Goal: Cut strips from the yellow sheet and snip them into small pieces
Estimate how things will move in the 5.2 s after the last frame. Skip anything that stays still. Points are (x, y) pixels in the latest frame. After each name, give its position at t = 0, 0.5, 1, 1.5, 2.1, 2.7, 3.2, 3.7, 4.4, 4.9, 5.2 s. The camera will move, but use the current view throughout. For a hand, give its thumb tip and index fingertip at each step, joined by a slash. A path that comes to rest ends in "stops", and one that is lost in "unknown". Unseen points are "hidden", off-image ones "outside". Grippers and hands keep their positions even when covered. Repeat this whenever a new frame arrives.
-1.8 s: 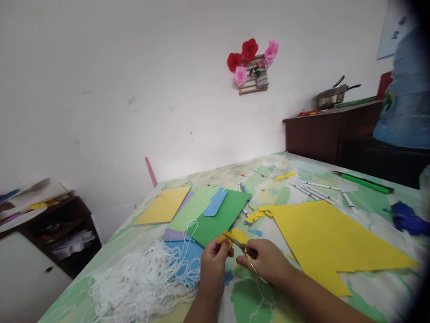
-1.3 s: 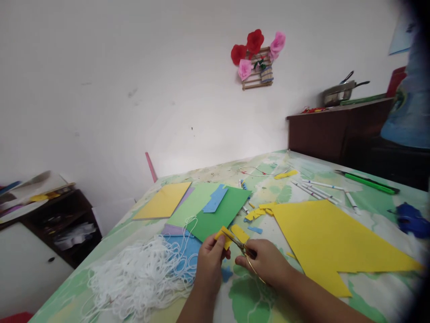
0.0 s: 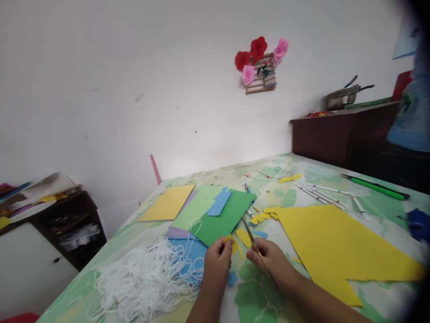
gold-handled scissors: (254, 245) (259, 240) (257, 240) (255, 238) (243, 250) (244, 249) (244, 247) (245, 250) (246, 253) stops
small yellow foam strip: (229, 239) (245, 254) (245, 255) (235, 245) (222, 234) (226, 235) (226, 239) (224, 241) (224, 242) (225, 244) (226, 246)
left hand: (234, 240)/(235, 248) (246, 253)/(248, 260) (242, 249)/(244, 253) (233, 239)/(231, 240) (220, 233)/(216, 235) (225, 234)/(223, 234) (231, 239)/(228, 237) (231, 239)/(231, 241) (227, 238)/(228, 240) (227, 238)/(229, 243) (229, 240)/(231, 247)
right hand: (245, 252)/(256, 258) (248, 245)/(253, 250) (247, 244)/(252, 250) (245, 242)/(253, 250) (242, 262)/(250, 261) (242, 259)/(250, 259) (242, 257)/(251, 258) (243, 263)/(253, 263) (243, 265)/(254, 266) stops

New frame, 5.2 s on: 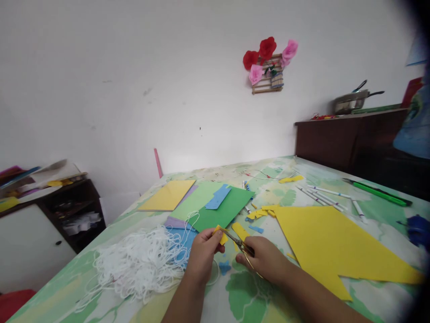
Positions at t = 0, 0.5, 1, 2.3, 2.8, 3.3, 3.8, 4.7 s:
gold-handled scissors: (241, 246) (242, 243) (247, 236) (247, 230) (250, 227) (256, 224) (242, 239) (241, 241)
small yellow foam strip: (221, 235) (224, 238) (235, 240) (235, 238) (235, 237) (239, 239) (223, 225) (224, 232)
left hand: (224, 230)/(226, 236) (225, 231)/(227, 238) (241, 242)/(240, 245) (241, 237)/(233, 234) (240, 238)/(240, 242) (241, 238)/(244, 245) (224, 226)/(224, 227) (230, 231)/(231, 233)
right hand: (238, 257)/(250, 259) (238, 254)/(250, 257) (237, 242)/(244, 242) (238, 241)/(242, 238) (239, 236)/(244, 233) (243, 231)/(248, 231) (235, 247)/(247, 248) (233, 250)/(246, 251)

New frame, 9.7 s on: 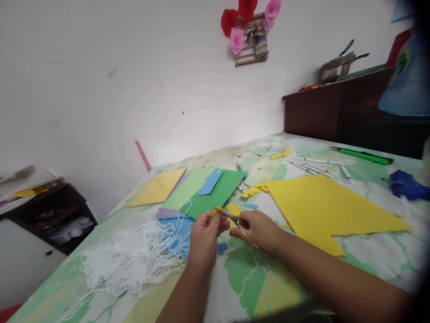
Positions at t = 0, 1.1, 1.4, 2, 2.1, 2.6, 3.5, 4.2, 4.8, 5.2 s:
left hand: (221, 213)/(220, 213) (221, 212)/(221, 216) (220, 212)/(220, 216) (218, 212)/(218, 215) (217, 212)/(217, 215) (221, 213)/(220, 217) (223, 218)/(224, 222) (222, 215)/(223, 218) stops

